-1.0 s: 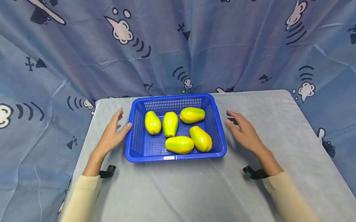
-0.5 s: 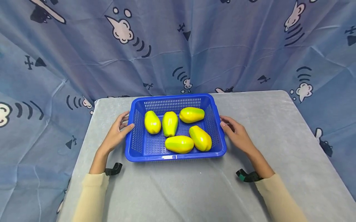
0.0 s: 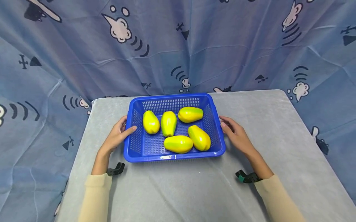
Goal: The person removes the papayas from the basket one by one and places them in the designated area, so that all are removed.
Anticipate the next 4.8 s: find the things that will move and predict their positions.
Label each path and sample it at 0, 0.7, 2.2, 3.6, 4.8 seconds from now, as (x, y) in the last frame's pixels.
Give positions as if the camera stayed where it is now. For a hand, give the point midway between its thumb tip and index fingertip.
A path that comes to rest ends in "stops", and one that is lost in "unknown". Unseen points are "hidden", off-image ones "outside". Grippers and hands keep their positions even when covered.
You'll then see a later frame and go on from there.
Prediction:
yellow-green papaya: (178, 144) (178, 144) (178, 144) (177, 143) (181, 133)
right hand: (226, 120) (227, 116) (182, 138) (178, 144) (183, 133)

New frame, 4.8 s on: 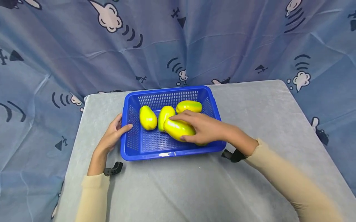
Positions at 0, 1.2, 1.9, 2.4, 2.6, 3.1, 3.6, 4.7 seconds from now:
yellow-green papaya: (180, 129) (201, 115) (217, 110) (227, 110) (231, 111) (233, 114) (233, 118) (232, 119)
right hand: (182, 129) (206, 112) (223, 106) (233, 106) (235, 106) (237, 110) (236, 115) (236, 116)

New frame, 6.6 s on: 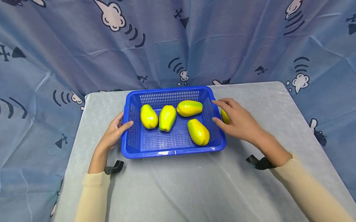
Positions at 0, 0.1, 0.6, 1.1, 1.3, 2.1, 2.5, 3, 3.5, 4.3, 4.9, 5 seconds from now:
yellow-green papaya: (199, 133) (199, 133) (199, 133) (199, 133) (199, 133) (197, 131) (195, 134) (192, 136) (189, 130) (192, 123) (203, 118) (205, 117)
right hand: (219, 111) (216, 112) (204, 117) (196, 120) (196, 122) (192, 129) (193, 132) (191, 135) (189, 128) (194, 121) (206, 116) (208, 115)

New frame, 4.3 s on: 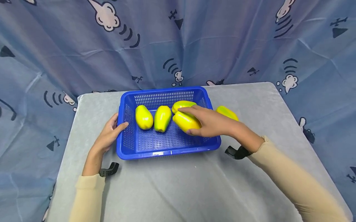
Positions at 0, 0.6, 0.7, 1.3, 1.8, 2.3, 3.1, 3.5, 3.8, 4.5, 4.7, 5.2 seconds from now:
yellow-green papaya: (187, 123) (198, 117) (200, 117) (210, 113) (225, 110) (243, 105) (246, 110) (245, 114) (241, 117) (241, 116) stops
right hand: (189, 121) (201, 115) (203, 114) (214, 109) (231, 105) (247, 101) (251, 105) (250, 109) (247, 111) (248, 112) (248, 112) (247, 105)

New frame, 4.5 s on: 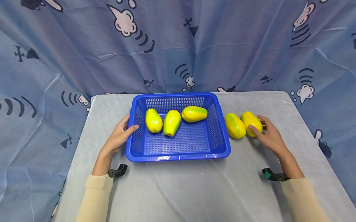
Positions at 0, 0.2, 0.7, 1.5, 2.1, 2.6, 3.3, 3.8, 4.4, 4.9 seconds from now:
right hand: (260, 120) (260, 120) (259, 113) (218, 108) (201, 109) (195, 112) (192, 114) stops

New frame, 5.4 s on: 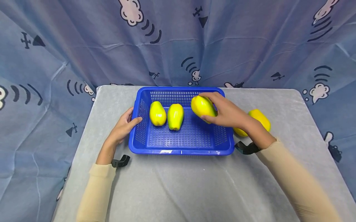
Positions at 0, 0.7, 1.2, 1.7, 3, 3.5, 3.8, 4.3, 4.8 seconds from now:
yellow-green papaya: (204, 109) (219, 107) (234, 110) (250, 110) (282, 111) (282, 115) (281, 118) (279, 118) (277, 119)
right hand: (206, 106) (223, 103) (240, 106) (258, 106) (288, 106) (288, 110) (287, 111) (285, 112) (282, 114)

